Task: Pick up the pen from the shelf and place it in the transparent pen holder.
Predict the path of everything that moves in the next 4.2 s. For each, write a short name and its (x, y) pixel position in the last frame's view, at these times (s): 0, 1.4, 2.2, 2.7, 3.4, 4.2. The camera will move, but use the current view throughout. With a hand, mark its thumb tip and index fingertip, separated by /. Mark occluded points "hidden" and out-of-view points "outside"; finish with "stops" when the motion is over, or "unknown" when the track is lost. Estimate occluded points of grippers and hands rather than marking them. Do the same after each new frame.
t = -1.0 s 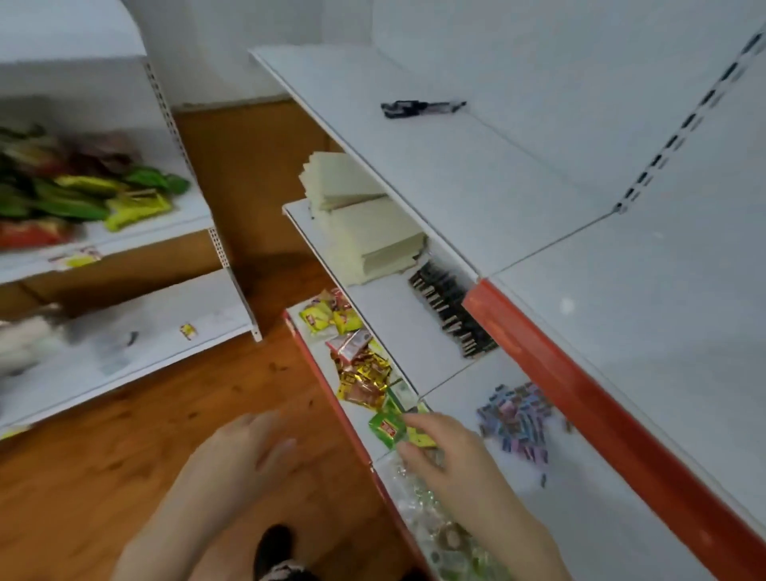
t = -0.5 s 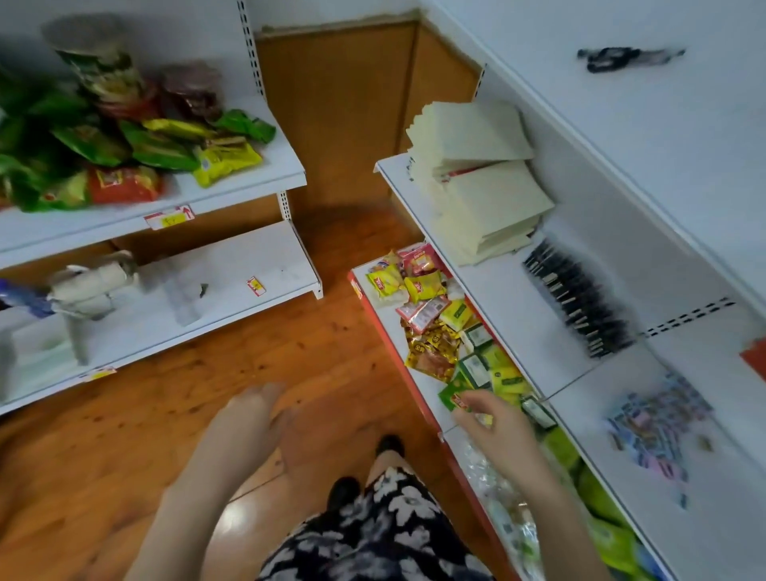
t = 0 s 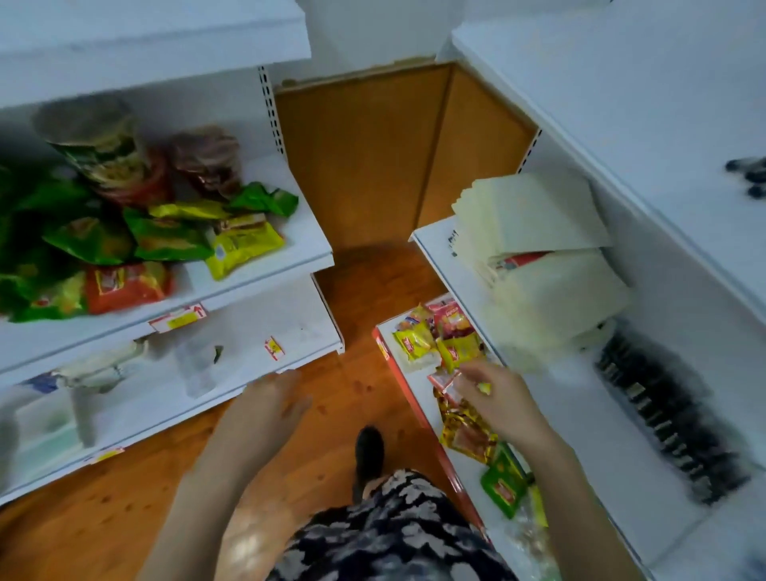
black gel pen: (749, 172) (749, 172) outside outside hidden hidden
left hand: (313, 389)/(304, 366) outside outside outside unknown
right hand: (454, 379)/(452, 364) outside outside outside unknown

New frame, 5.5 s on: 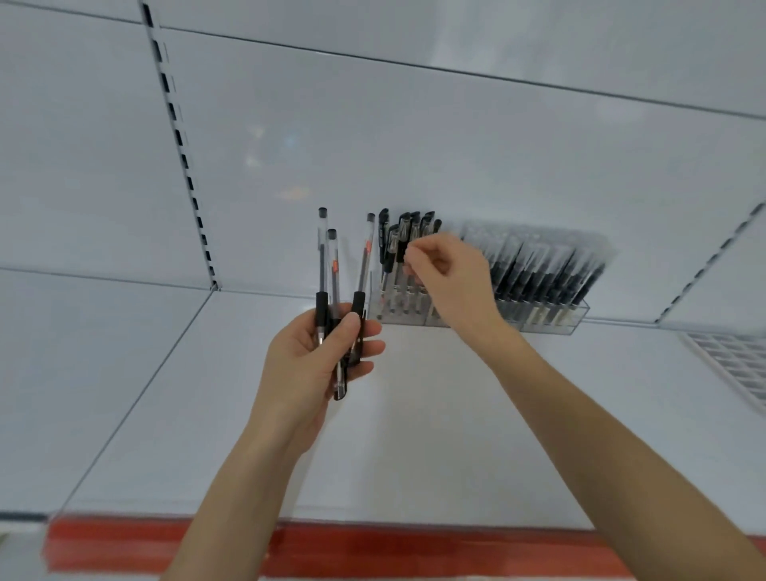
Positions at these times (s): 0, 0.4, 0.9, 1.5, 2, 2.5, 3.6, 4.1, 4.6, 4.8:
black gel pen: (361, 289) (409, 264) (418, 230) (403, 258) (403, 262) stops
black gel pen: (336, 313) (344, 316) (326, 324) (337, 317) (379, 308) (406, 299) (414, 254) (422, 262) (425, 268) (425, 268)
black gel pen: (322, 290) (331, 289) (317, 306) (318, 303) (348, 304) (358, 302) (338, 340) (344, 348) (393, 302) (495, 270)
left hand: (354, 312)/(361, 306) (353, 304)/(372, 310) (331, 323)/(350, 318) (340, 327)/(344, 314) (364, 324)/(376, 317) (356, 308)/(393, 321) (351, 344)/(339, 303) (349, 328)/(311, 270) (370, 295)/(356, 286) (377, 343)/(370, 329)
right hand: (411, 248)/(403, 247) (407, 267)/(404, 262) (412, 234)/(417, 239) (400, 270)/(405, 271) (413, 267)/(404, 258) (407, 300)/(409, 292) (413, 259)/(416, 265) (411, 275)/(419, 278) (458, 327)/(452, 326) (537, 264)/(534, 263)

